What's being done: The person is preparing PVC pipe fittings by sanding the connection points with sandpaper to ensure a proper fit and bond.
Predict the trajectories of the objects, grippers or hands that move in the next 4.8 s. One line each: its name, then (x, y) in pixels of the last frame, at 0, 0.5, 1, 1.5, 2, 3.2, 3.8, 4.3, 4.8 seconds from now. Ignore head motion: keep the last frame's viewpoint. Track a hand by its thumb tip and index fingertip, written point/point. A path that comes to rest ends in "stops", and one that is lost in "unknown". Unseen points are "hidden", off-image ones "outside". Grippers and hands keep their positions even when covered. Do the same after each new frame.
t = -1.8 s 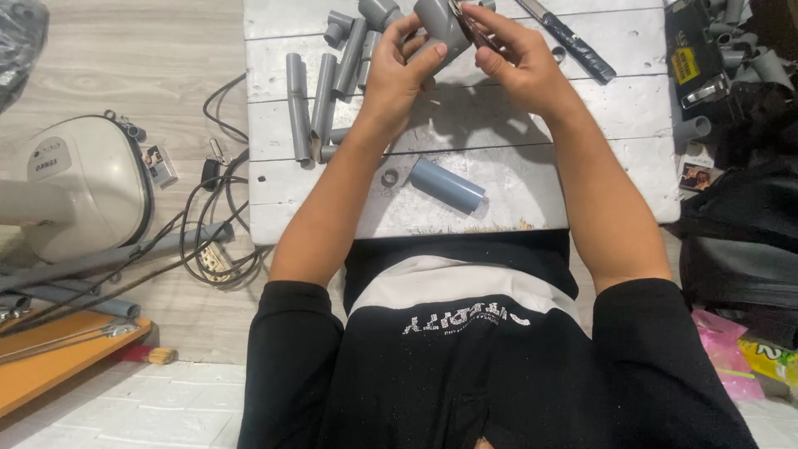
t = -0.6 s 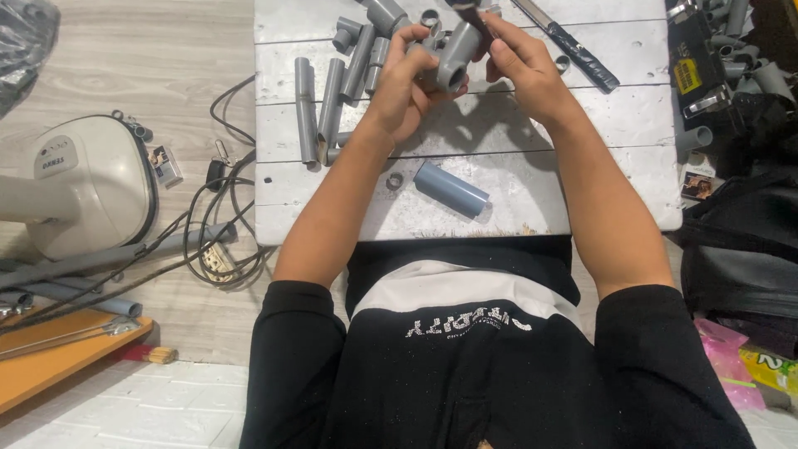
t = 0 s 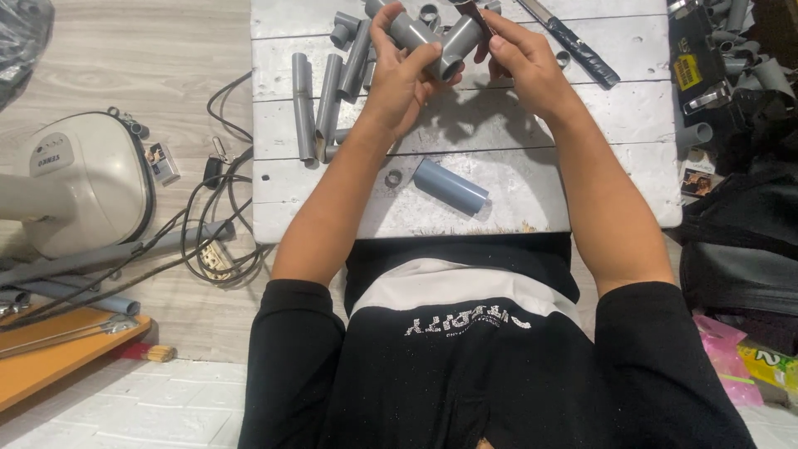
gray PVC tee fitting: (444, 46) (444, 38) (435, 44) (438, 45) (435, 40) (428, 55) (430, 27) stops
folded reddish-brown sandpaper: (476, 20) (479, 30) (487, 22) (476, 33) (478, 33) (475, 42) (471, 39) stops
left hand: (433, 53)/(394, 5) (426, 40)/(418, 16) (428, 40)/(408, 6) (435, 45)/(425, 17) (432, 44)/(414, 20) (457, 72)/(418, 12) (443, 52)/(419, 17) (440, 49)/(416, 10) (442, 50)/(420, 16)
right hand: (494, 45)/(473, 13) (484, 56)/(474, 11) (488, 45)/(483, 0) (470, 66)/(471, 10) (473, 63)/(472, 8) (470, 68)/(465, 24) (469, 71)/(464, 26) (468, 74)/(463, 25) (463, 75)/(461, 26)

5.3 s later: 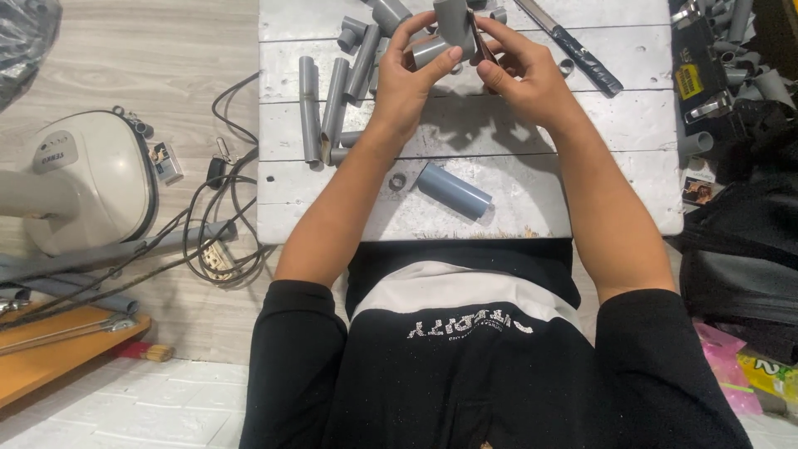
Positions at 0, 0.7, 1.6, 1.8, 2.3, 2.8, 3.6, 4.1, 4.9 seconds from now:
gray PVC tee fitting: (449, 31) (443, 39) (444, 34) (437, 30) (443, 42) (445, 44) (445, 43) (451, 54) (443, 39)
folded reddish-brown sandpaper: (480, 42) (486, 30) (482, 29) (479, 32) (492, 21) (480, 35) (491, 29) (492, 34) (479, 36)
left hand: (457, 60)/(436, 16) (446, 55)/(402, 6) (437, 43)/(428, 15) (434, 40)/(421, 10) (439, 45)/(443, 26) (443, 46)/(438, 22) (447, 53)/(431, 22) (454, 69)/(425, 39) (444, 49)/(425, 10)
right hand: (475, 72)/(475, 20) (488, 61)/(482, 16) (486, 55)/(480, 13) (480, 61)/(477, 15) (490, 51)/(489, 4) (478, 65)/(475, 18) (489, 60)/(490, 13) (487, 61)/(486, 13) (480, 66)/(474, 20)

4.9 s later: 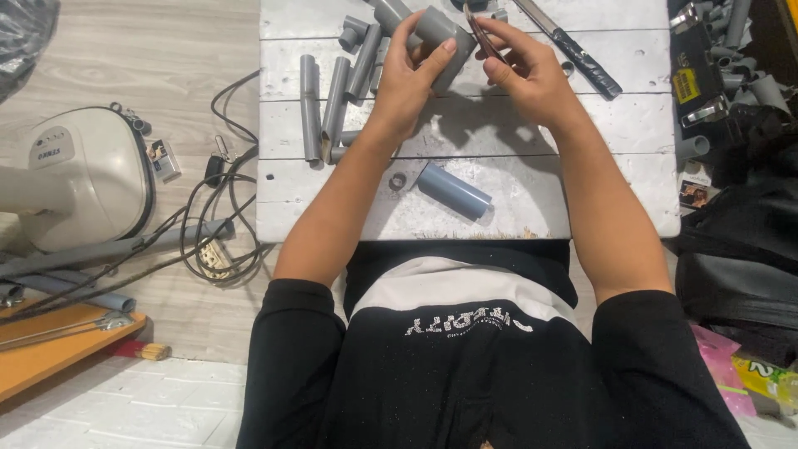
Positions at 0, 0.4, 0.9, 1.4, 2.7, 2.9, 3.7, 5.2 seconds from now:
left hand: (448, 50)/(429, 12) (443, 50)/(428, 3) (445, 47)/(431, 19) (446, 48)/(441, 22) (452, 60)/(425, 26) (445, 47)/(435, 29) (456, 58)/(444, 28) (449, 48)/(441, 21)
right hand: (483, 68)/(478, 23) (477, 78)/(471, 38) (477, 79)/(475, 30) (476, 79)/(475, 30) (493, 62)/(488, 18) (490, 69)/(483, 24) (493, 57)/(480, 26) (485, 65)/(477, 29)

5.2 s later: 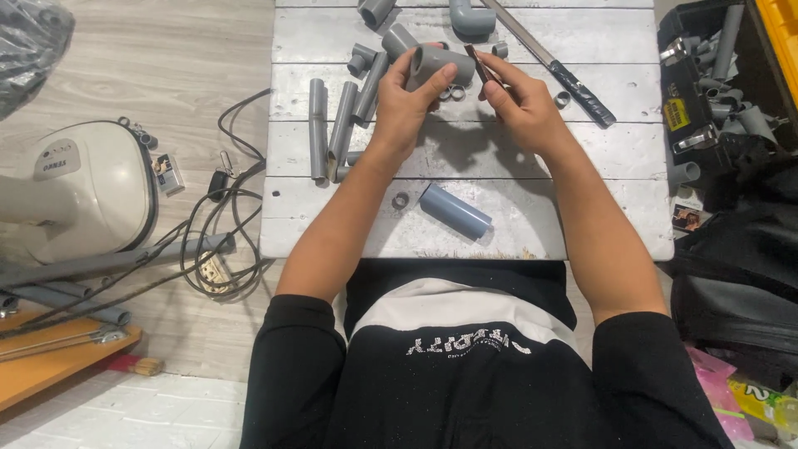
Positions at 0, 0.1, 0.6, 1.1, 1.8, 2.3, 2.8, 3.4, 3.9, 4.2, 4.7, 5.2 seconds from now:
folded reddish-brown sandpaper: (483, 69) (484, 66) (496, 58) (492, 64) (490, 55) (483, 51) (483, 51) (482, 51) (482, 53) (486, 55) (497, 56) (486, 55)
left hand: (451, 73)/(443, 47) (456, 78)/(448, 49) (449, 71)/(443, 51) (444, 66)/(458, 80) (441, 66)/(464, 79) (443, 70)/(468, 92) (439, 68)/(466, 84) (438, 65)/(468, 87) (439, 66)/(467, 89) (441, 64)/(463, 86) stops
right hand: (484, 89)/(477, 56) (489, 86)/(479, 55) (485, 85)/(504, 25) (477, 95)/(491, 42) (489, 82)/(488, 41) (487, 83)/(484, 46) (487, 83)/(484, 45) (486, 83)/(483, 49) (484, 86)/(482, 51) (488, 83)/(486, 45) (492, 78)/(495, 38) (485, 84)/(485, 44)

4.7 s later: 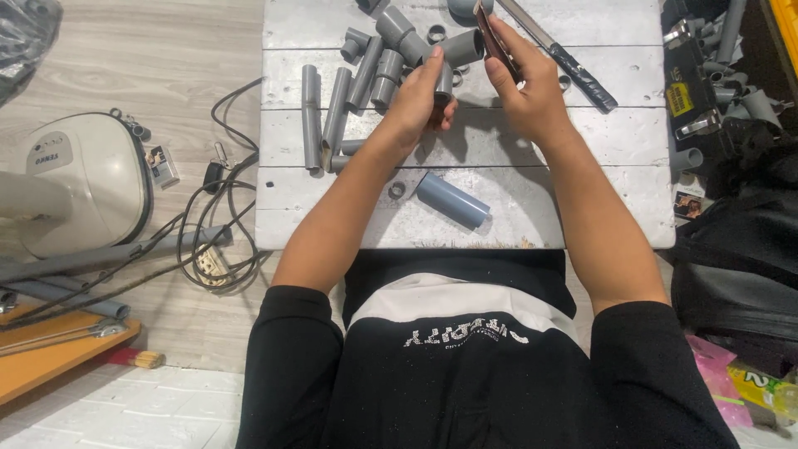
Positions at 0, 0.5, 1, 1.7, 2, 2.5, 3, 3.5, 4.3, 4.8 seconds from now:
right hand: (489, 63)/(491, 20) (481, 69)/(481, 27) (478, 70)/(480, 28) (476, 74)/(480, 29) (475, 74)/(482, 28) (476, 72)/(483, 26) (478, 68)/(485, 24) (478, 69)/(485, 24) (481, 68)/(486, 24) (484, 67)/(487, 23)

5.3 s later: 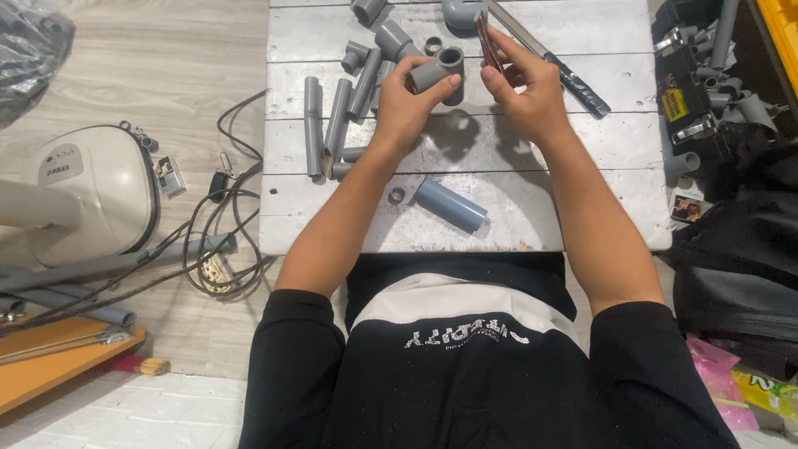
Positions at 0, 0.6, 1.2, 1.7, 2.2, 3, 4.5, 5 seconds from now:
gray PVC tee fitting: (443, 74) (435, 59) (446, 56) (442, 54) (433, 50) (456, 71) (451, 70) (445, 64)
folded reddish-brown sandpaper: (487, 44) (482, 66) (480, 64) (468, 56) (461, 58) (474, 55) (471, 72) (469, 75)
left hand: (456, 85)/(442, 69) (454, 85)/(436, 53) (448, 69)/(446, 49) (438, 60)/(440, 53) (426, 55)/(430, 66) (451, 80)/(452, 83) (440, 63)/(450, 84) (434, 57)/(443, 83)
right hand: (484, 76)/(488, 31) (481, 87)/(471, 51) (471, 82)/(467, 43) (474, 81)/(466, 50) (466, 86)/(458, 50) (481, 78)/(472, 44) (474, 96)/(468, 49) (474, 106)/(463, 57)

